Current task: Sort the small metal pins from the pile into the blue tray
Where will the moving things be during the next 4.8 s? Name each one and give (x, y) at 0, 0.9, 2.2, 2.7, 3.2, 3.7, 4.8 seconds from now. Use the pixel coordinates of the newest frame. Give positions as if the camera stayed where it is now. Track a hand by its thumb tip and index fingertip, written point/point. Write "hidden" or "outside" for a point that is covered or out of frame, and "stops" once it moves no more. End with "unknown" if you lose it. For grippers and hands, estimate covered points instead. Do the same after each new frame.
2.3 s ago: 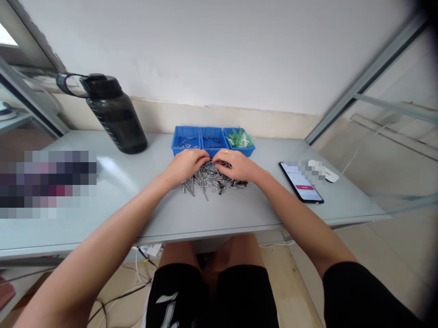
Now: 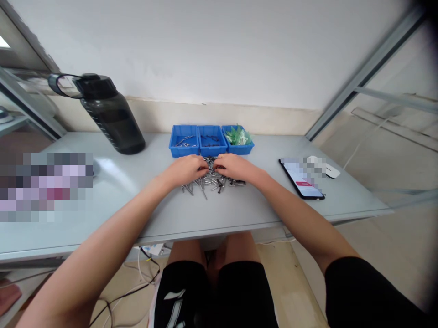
left hand: (207, 170)/(208, 173) (207, 168)/(208, 170) (206, 165)/(207, 166) stops
right hand: (217, 171)/(215, 173) (217, 160)/(215, 163) (215, 162)/(214, 165) stops

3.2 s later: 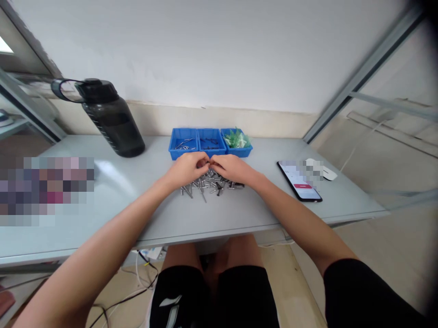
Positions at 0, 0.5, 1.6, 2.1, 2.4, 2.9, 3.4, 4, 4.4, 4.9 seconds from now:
right hand: (213, 164)/(214, 168) (213, 162)/(213, 162) (213, 165)/(212, 165) (212, 165)/(213, 167) (211, 162)/(210, 161) (213, 161)/(210, 161) (213, 159)/(212, 160) (215, 156)/(213, 158) (213, 160)/(211, 161) (211, 162)/(210, 161)

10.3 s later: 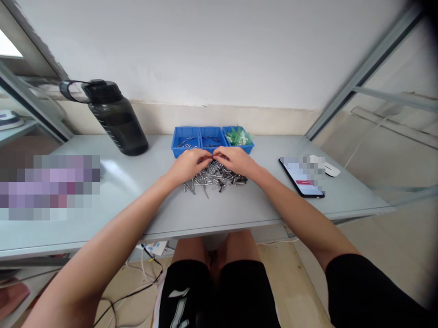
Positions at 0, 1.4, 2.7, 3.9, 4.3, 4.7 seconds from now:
small bunch of dark metal pins: (220, 156) (224, 156) (220, 169) (220, 165) (220, 161) (221, 160)
left hand: (209, 161)/(212, 161) (209, 154)/(208, 158) (204, 170)/(206, 173) (209, 167)/(210, 169) (209, 164)/(208, 167) (209, 163)/(209, 165)
right hand: (215, 159)/(213, 159) (217, 158)/(215, 160) (217, 173)/(215, 176) (216, 167)/(217, 168) (216, 164)/(216, 166) (216, 162)/(215, 162)

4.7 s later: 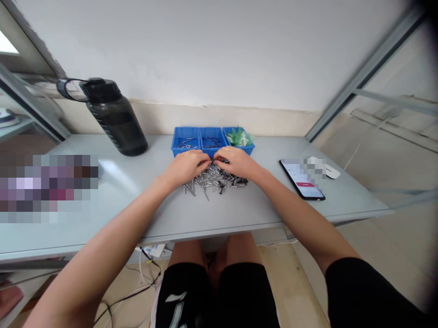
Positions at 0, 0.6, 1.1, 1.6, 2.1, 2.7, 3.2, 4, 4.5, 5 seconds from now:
small bunch of dark metal pins: (221, 160) (219, 161) (219, 160) (220, 158) (221, 157) (220, 160) (218, 161) (234, 165) (227, 166) (221, 160)

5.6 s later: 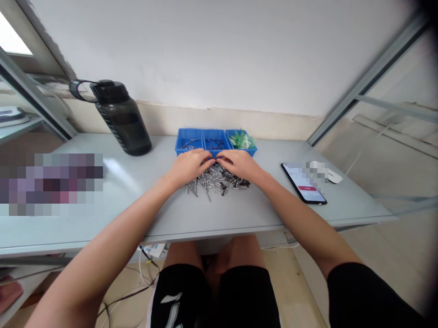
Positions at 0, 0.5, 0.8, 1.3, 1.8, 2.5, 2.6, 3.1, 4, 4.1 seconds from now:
left hand: (213, 161)/(212, 161) (209, 162)/(211, 161) (208, 180)/(216, 157) (210, 165)/(213, 156) (211, 160)/(211, 162) (212, 159)/(212, 161) stops

